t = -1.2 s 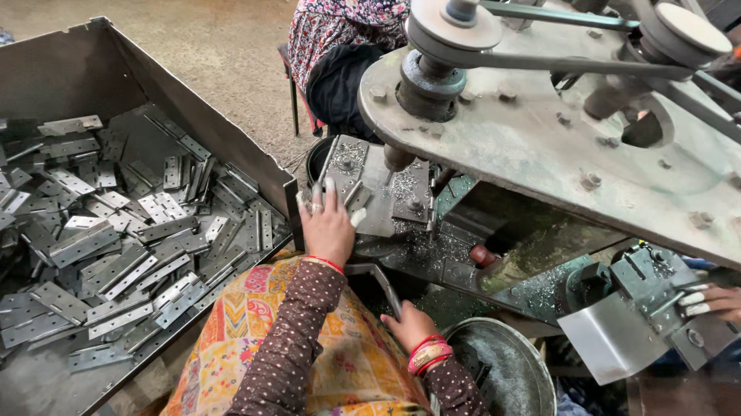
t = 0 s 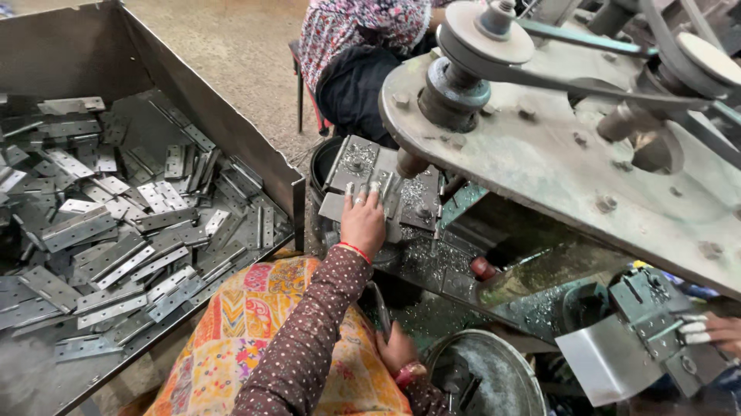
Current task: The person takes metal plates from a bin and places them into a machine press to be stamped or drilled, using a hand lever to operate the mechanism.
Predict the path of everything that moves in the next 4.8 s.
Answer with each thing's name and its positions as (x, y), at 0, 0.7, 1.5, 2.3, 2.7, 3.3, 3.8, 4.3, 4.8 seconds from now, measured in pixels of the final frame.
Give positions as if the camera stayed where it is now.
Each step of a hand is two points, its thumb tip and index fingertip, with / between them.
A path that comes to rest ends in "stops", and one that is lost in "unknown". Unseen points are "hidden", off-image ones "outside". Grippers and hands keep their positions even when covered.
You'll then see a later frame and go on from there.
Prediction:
metal lever handle: (381, 307) (386, 307) (393, 302) (401, 299) (400, 303) (394, 302) (386, 314) (382, 315) (395, 300)
steel hinge plate: (383, 190) (383, 184) (369, 180) hidden hidden hidden hidden hidden hidden
steel hinge plate: (170, 284) (170, 284) (170, 284) (177, 297) (182, 275) (384, 228) (384, 205) (386, 198) (389, 204)
left hand: (379, 212)/(378, 204) (377, 212)/(377, 205) (379, 204)/(372, 194) (183, 312)/(177, 298) (200, 278)/(202, 259) (377, 256)/(377, 237) (378, 225)/(376, 214) (379, 224)/(380, 209) (381, 246)/(379, 225)
right hand: (379, 331)/(392, 328) (383, 331)/(399, 328) (389, 332)/(407, 333) (397, 328)/(416, 332) (396, 330)/(414, 330) (389, 329)/(409, 328) (382, 337)/(396, 330) (381, 338)/(394, 331) (388, 328)/(409, 327)

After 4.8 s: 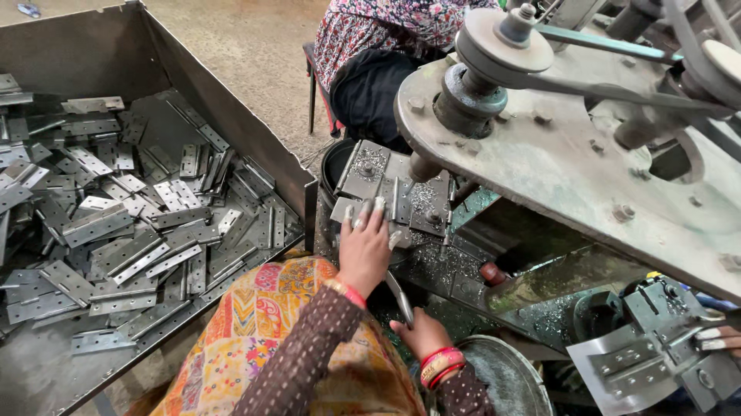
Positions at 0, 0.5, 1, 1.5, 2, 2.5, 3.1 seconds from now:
steel hinge plate: (396, 199) (397, 184) (397, 182) (398, 173) (400, 186) (401, 202) (391, 210)
left hand: (387, 240)/(385, 219) (386, 209)/(384, 202) (385, 210)/(384, 204) (391, 199)/(389, 197) (392, 221)/(390, 220) (408, 222)/(409, 215) (389, 233)/(386, 214)

